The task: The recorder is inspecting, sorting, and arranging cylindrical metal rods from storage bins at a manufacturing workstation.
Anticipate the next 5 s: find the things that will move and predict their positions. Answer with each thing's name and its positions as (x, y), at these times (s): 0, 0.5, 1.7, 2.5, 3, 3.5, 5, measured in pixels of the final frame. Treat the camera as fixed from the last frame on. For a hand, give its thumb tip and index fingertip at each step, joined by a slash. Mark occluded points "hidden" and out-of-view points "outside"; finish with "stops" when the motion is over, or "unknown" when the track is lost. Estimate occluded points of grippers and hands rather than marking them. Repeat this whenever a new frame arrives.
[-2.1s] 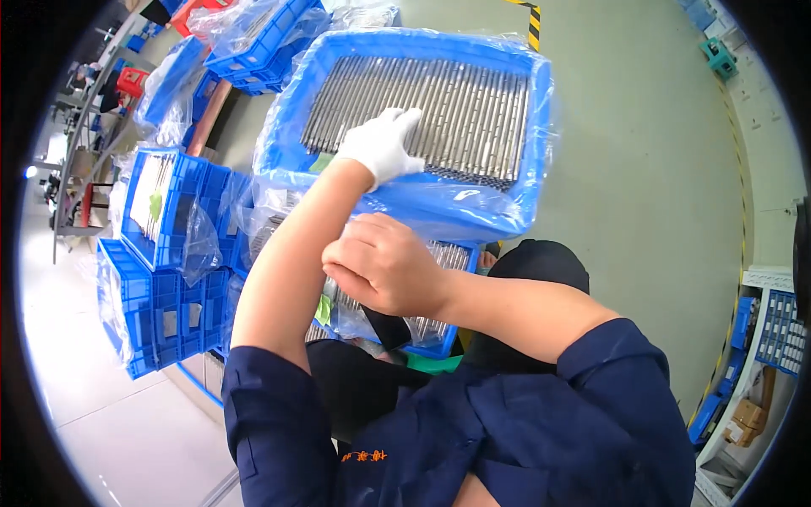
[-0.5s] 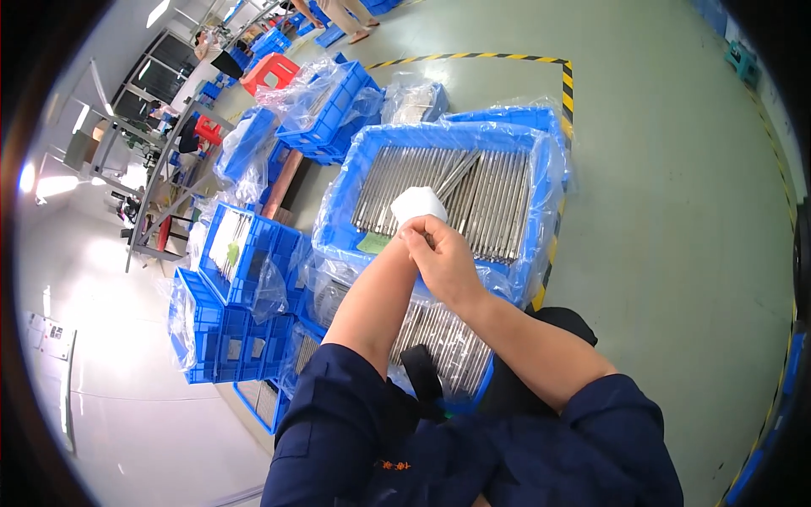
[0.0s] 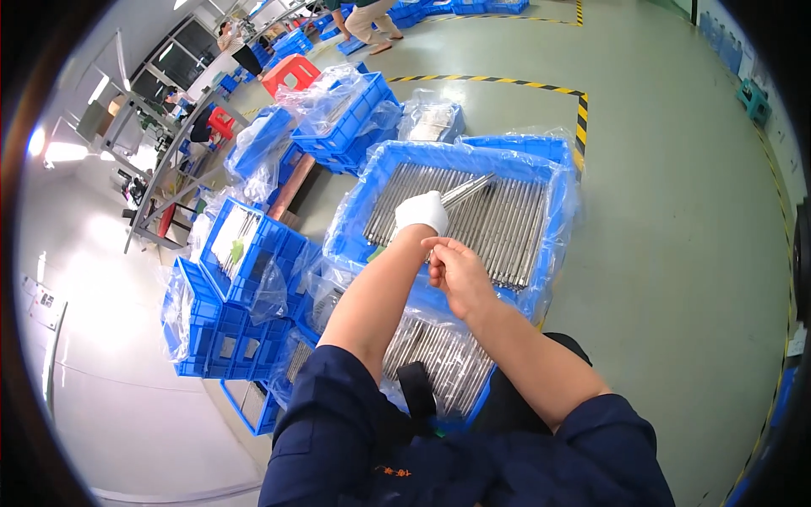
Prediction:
bunch of steel rods: (446, 199) (376, 290) (332, 317) (335, 316) (332, 314) (326, 316) (301, 309)
steel rod: hidden hidden (353, 303) (363, 307) (363, 304) (363, 311) (346, 358)
steel rod: hidden hidden hidden (357, 296) (357, 295) (350, 300) (321, 290)
steel rod: hidden hidden hidden (347, 294) (346, 294) (340, 296) (313, 289)
left hand: (434, 207)/(433, 206) (376, 314)/(385, 314) (348, 347)/(349, 345) (354, 341)/(357, 345) (355, 339)/(360, 341) (346, 343)/(353, 340) (325, 333)/(330, 326)
right hand: (438, 243)/(424, 244) (368, 269)/(366, 274) (365, 293)/(356, 283) (370, 269)/(363, 258) (368, 268)/(365, 255) (378, 278)/(372, 270) (362, 373)/(359, 383)

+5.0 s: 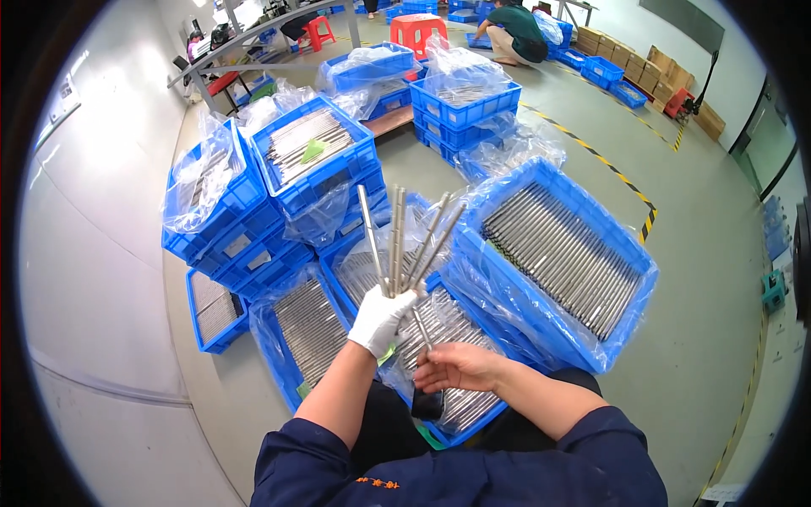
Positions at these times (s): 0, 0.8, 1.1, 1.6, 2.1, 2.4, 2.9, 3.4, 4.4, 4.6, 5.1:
bunch of steel rods: (398, 253) (427, 280) (433, 286) (420, 282) (420, 279) (421, 276) (396, 272) (429, 297) (431, 295) (426, 296) (419, 296)
steel rod: (437, 247) (478, 288) (482, 291) (478, 287) (493, 276) (453, 343) hidden hidden hidden hidden hidden
steel rod: (427, 241) (471, 273) (475, 276) (466, 270) (459, 256) (458, 254) (434, 246) (481, 285) (489, 293) (485, 294) (480, 299)
left hand: (417, 293)/(419, 288) (437, 321)/(438, 308) (443, 324)/(443, 310) (433, 320)/(434, 308) (437, 304)/(443, 303) (441, 307)/(449, 299) (413, 296)/(415, 283) (444, 318)/(446, 312) (447, 325)/(446, 317) (443, 324)/(441, 317) (434, 324)/(437, 319)
right hand: (432, 353)/(418, 361) (518, 255)/(505, 242) (518, 256)/(512, 245) (516, 259)/(501, 249) (475, 285)/(466, 286) (448, 317)/(434, 332) (430, 369)/(417, 367) (523, 255)/(511, 241) (530, 270)/(522, 260) (526, 271)/(519, 263) (514, 283)/(508, 273)

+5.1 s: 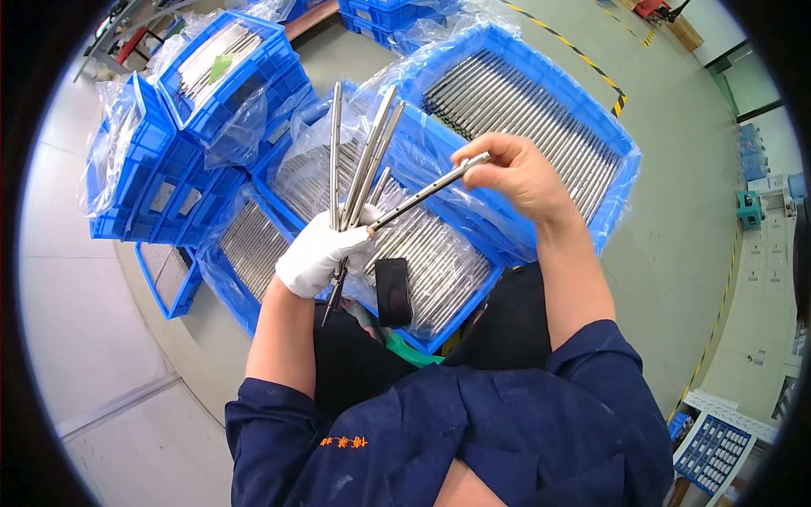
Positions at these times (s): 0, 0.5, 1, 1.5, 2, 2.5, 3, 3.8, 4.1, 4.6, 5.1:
bunch of steel rods: (351, 200) (342, 188) (342, 186) (365, 210) (383, 220) (377, 212) (375, 218) (351, 200) (300, 226) (280, 268) (269, 293)
steel rod: (428, 191) (463, 152) (375, 251) hidden hidden hidden hidden hidden hidden hidden hidden
steel rod: hidden hidden hidden hidden (421, 195) (419, 178) (431, 172) (398, 253) (329, 238) (298, 259) (283, 285)
steel rod: hidden hidden hidden hidden (415, 177) (407, 162) (399, 164) (360, 141) hidden hidden hidden
left hand: (375, 232)/(379, 224) (365, 199)/(377, 195) (371, 214)/(372, 195) (380, 210)/(394, 205) (405, 230)/(416, 233) (396, 223)/(405, 231) (399, 225)/(403, 226) (376, 202)/(381, 191) (305, 184)/(301, 180) (247, 206)/(241, 198) (237, 227)/(229, 225)
right hand: (470, 167)/(460, 155) (438, 165)/(422, 170) (376, 278)/(368, 295) (443, 149)/(424, 146) (451, 153)/(445, 141) (423, 177)/(410, 172) (429, 170)/(410, 172) (387, 233)/(379, 252) (372, 299)/(370, 309) (396, 295)/(412, 294) (380, 293)/(405, 275)

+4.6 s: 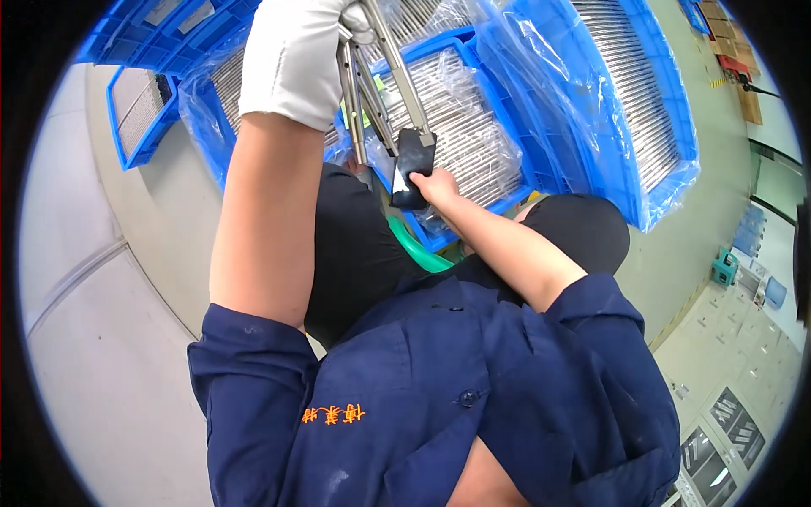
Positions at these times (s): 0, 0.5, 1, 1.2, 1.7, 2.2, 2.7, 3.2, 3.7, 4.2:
bunch of steel rods: (361, 76) (335, 106) (311, 121) (316, 121) (396, 96) (509, 96) (510, 92) (495, 95) (481, 83) (473, 71)
steel rod: (400, 74) (373, 97) (348, 105) (353, 111) hidden hidden hidden hidden hidden hidden
steel rod: hidden hidden hidden hidden hidden (589, 87) (579, 84) (562, 86) (584, 80) (509, 158)
left hand: outside outside outside outside (453, 20)/(462, 9) (538, 111)/(518, 130) (540, 111)/(526, 131) (521, 114)/(508, 131) (514, 93)/(503, 97) (509, 86)/(512, 69)
right hand: (410, 176)/(425, 180) (394, 168)/(427, 157) (400, 167)/(430, 153) (418, 147)/(433, 150) (526, 78)/(509, 56) (651, 77)/(630, 48) (627, 75)/(619, 53) (616, 76)/(594, 56) (584, 74)/(564, 67) (502, 109)/(481, 121)

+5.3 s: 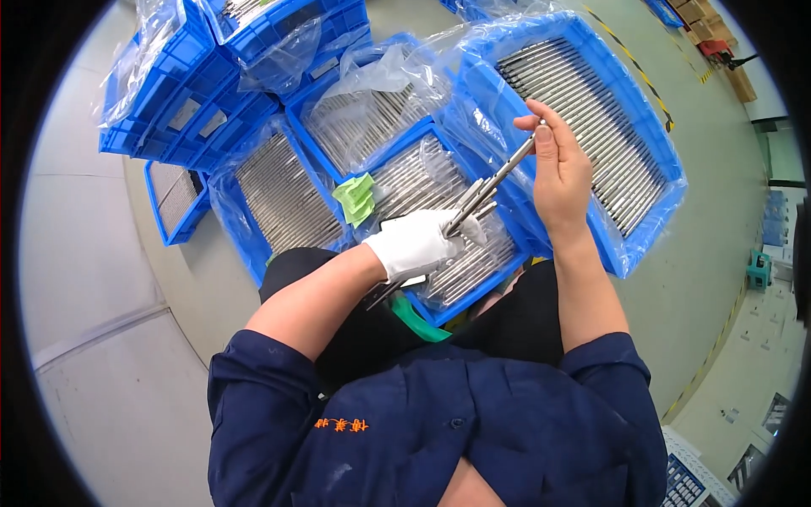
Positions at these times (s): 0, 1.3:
bunch of steel rods: (450, 231) (435, 217)
left hand: (455, 248)/(474, 242) (445, 227)/(460, 217)
right hand: (543, 127)/(530, 111) (478, 157)/(458, 157)

